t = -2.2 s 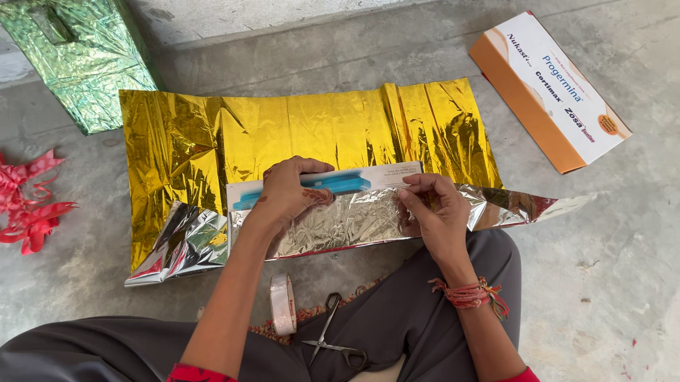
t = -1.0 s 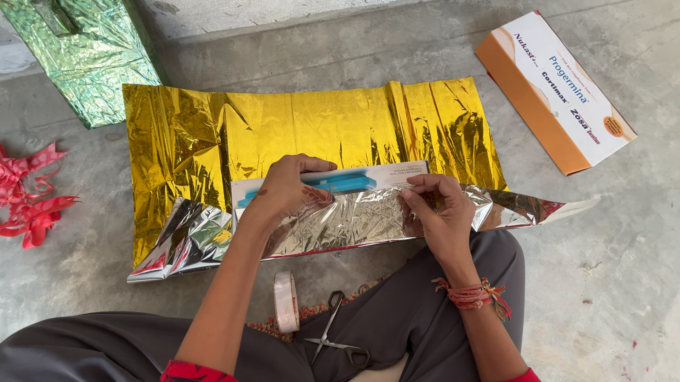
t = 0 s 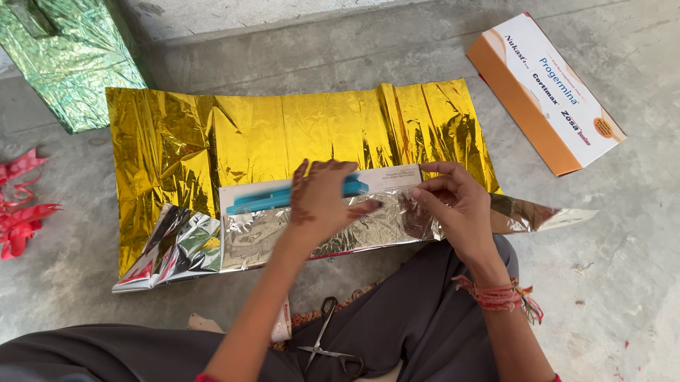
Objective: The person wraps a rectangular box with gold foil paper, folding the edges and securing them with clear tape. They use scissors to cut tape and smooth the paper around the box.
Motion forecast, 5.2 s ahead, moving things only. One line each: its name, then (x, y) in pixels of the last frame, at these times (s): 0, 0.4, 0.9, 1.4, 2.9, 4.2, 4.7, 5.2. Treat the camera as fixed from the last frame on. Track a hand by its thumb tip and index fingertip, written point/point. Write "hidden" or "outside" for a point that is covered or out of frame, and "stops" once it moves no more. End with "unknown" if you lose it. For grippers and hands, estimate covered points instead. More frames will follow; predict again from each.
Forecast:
gold and silver foil wrapping sheet: (303, 161) (303, 164) (302, 165) (303, 165) (301, 173) (317, 179) (315, 175) (324, 173)
left hand: (386, 208)/(354, 168) (398, 203)/(368, 169) (397, 204)/(367, 172) (398, 204)/(369, 171) (204, 266)/(175, 255) (239, 127)/(233, 95) (212, 107)/(206, 94) (176, 127)/(185, 122)
right hand: (418, 192)/(425, 170) (420, 192)/(431, 170) (411, 189)/(426, 164) (411, 187)/(420, 169) (476, 209)/(489, 194) (426, 115)/(415, 81) (433, 111)/(424, 76) (531, 118)/(535, 107)

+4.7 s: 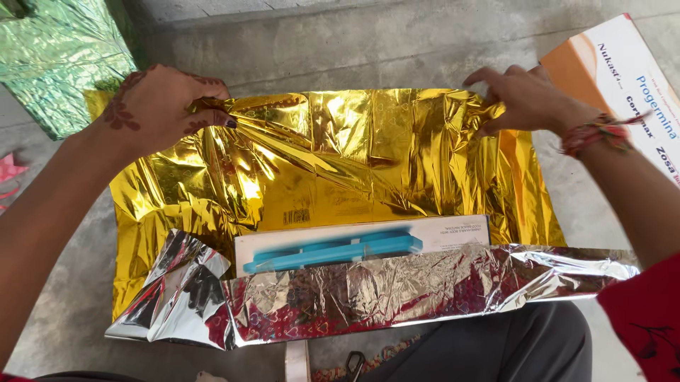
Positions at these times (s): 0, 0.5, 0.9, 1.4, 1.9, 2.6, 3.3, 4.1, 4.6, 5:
gold and silver foil wrapping sheet: (340, 202) (354, 208) (365, 270) (375, 259) (381, 263) (376, 266) (367, 254) (392, 280) (379, 267) (373, 274)
left hand: (228, 124)/(221, 105) (185, 153)/(195, 144) (138, 247)/(172, 218) (143, 303)/(183, 268) (136, 310)/(146, 269) (109, 323)/(139, 290) (399, 347)/(400, 236) (406, 325)/(395, 236) (374, 291)/(369, 250) (347, 314)/(362, 284)
right hand: (480, 133)/(472, 91) (606, 157)/(612, 143) (664, 220)/(649, 201) (667, 257)/(654, 221) outside (674, 250)/outside (656, 255)/(668, 252) (465, 318)/(467, 271) (420, 322)/(423, 281) (416, 334)/(421, 295)

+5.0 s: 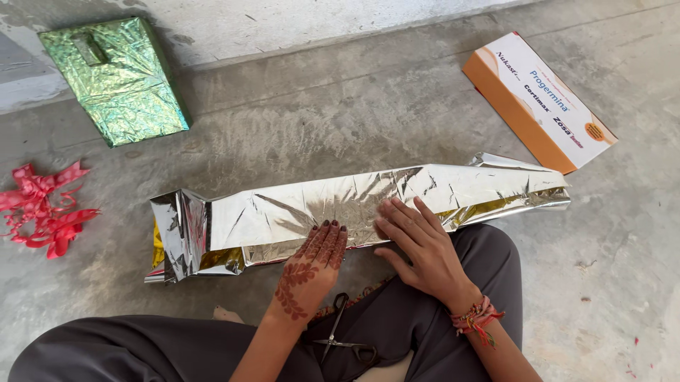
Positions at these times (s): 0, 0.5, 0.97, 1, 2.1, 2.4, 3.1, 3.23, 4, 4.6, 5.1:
gold and silver foil wrapping sheet: (345, 212) (339, 212) (340, 218) (339, 219) (311, 184) stops
roll of clear tape: (298, 312) (298, 312) (298, 312) (298, 312) (300, 312) (303, 309) (312, 318) (311, 320) (304, 318) (309, 316) (313, 311)
left hand: (332, 258)/(342, 231) (317, 263)/(331, 227) (302, 278)/(313, 222) (301, 278)/(311, 221) (301, 338)/(303, 300) (296, 330)/(302, 313) (317, 341)/(316, 296) (309, 332)/(311, 294) (291, 325)/(299, 308) (303, 314)/(300, 292) (312, 323)/(302, 272)
right hand: (379, 250)/(378, 217) (376, 248)/(363, 230) (344, 288)/(338, 279) (337, 295)/(331, 286) (316, 323)/(319, 289) (316, 321)/(317, 289) (325, 300)/(323, 281) (318, 324)/(316, 282) (308, 342)/(309, 279) (314, 329)/(320, 272) (328, 297)/(333, 263)

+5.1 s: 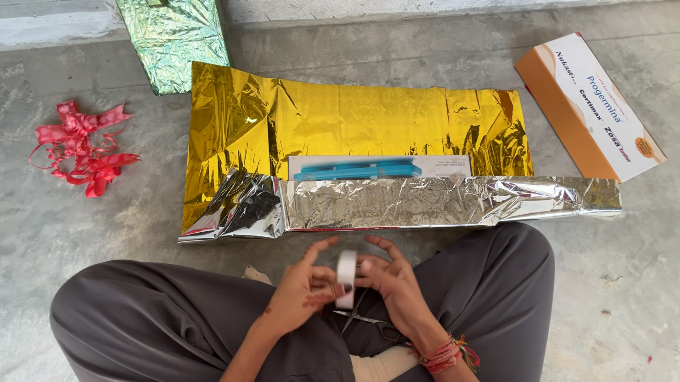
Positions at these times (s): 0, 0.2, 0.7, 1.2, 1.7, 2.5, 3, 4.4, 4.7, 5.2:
roll of clear tape: (346, 279) (334, 279) (337, 281) (339, 285) (337, 285) (345, 284) (338, 279) (294, 264) stops
left hand: (345, 290)/(338, 240) (328, 263)/(328, 239) (342, 280)/(341, 253) (335, 280)/(339, 271) (304, 260)/(295, 265) (328, 283)/(335, 261) (323, 269)/(328, 254) (350, 280)/(357, 260) (350, 284)/(355, 254) (351, 276)/(346, 240)
right hand: (363, 267)/(367, 237) (341, 304)/(344, 251) (348, 291)/(353, 247) (347, 293)/(352, 249) (349, 289)/(356, 247) (332, 320)/(343, 250) (331, 312)/(336, 245) (353, 274)/(355, 258) (356, 273)/(356, 255) (372, 260)/(374, 254)

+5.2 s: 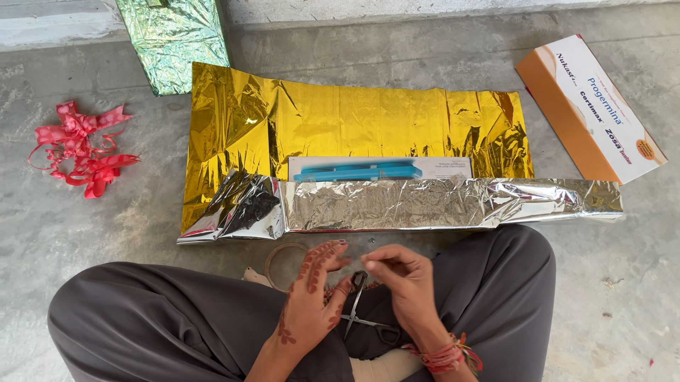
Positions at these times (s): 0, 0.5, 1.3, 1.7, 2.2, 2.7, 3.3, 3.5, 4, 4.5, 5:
gold and silver foil wrapping sheet: (365, 152) (366, 148) (361, 163) (369, 154) (381, 156) (386, 175) (389, 190) (389, 183) (390, 189) (387, 191) (382, 190)
small piece of clear tape: (358, 261) (408, 181) (407, 159) (405, 159) hidden hidden hidden hidden hidden hidden hidden
left hand: (349, 281)/(343, 245) (366, 231)/(357, 190) (349, 104)/(342, 79) (363, 93)/(366, 79) (342, 108)/(384, 113) (329, 173)/(345, 136) (216, 161)/(246, 141) (201, 188)/(230, 166) (204, 234)/(223, 205) (378, 238)/(380, 185) (361, 232)/(381, 201)
right hand: (370, 265)/(371, 258) (417, 183)/(418, 177) (410, 163)/(413, 155) (408, 165)/(413, 155) (473, 124)/(475, 76) (516, 116)/(514, 114) (554, 149)/(560, 147) (558, 178)/(562, 172) (548, 208)/(544, 200) (542, 209)/(539, 201) (534, 211)/(542, 197)

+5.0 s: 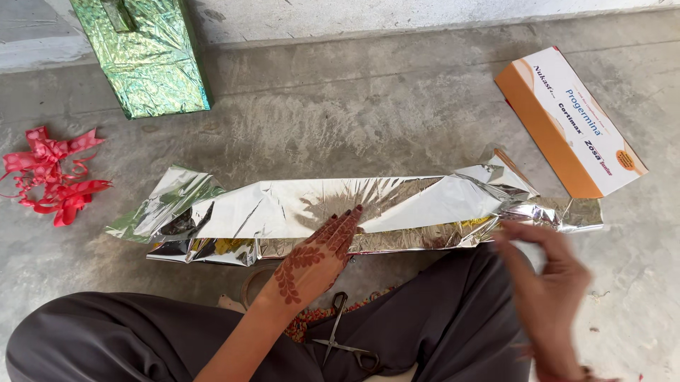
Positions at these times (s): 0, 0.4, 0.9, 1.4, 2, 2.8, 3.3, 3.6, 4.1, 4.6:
gold and silver foil wrapping sheet: (356, 212) (350, 213) (343, 212) (340, 210) (342, 209) (342, 210) (342, 210) (342, 211) (349, 219) (349, 219)
roll of clear tape: (263, 289) (263, 289) (263, 289) (263, 289) (263, 289) (263, 289) (263, 289) (263, 289) (280, 294) (297, 299)
left hand: (336, 256)/(355, 224) (334, 262)/(365, 233) (336, 262)/(362, 232) (340, 259)/(359, 234) (342, 260)/(358, 236) (339, 263)/(368, 236) (335, 256)/(371, 246) (339, 259)/(367, 245) (286, 274)/(292, 258) (307, 318)/(296, 322)
right hand: (502, 236)/(510, 222) (385, 233)/(381, 226) (377, 231)/(374, 222) (372, 224)/(373, 217) (367, 226)/(376, 214) (365, 218)/(384, 208) (366, 217)/(385, 210) (368, 218)/(385, 210) (388, 252)/(394, 249) (340, 299)/(344, 286)

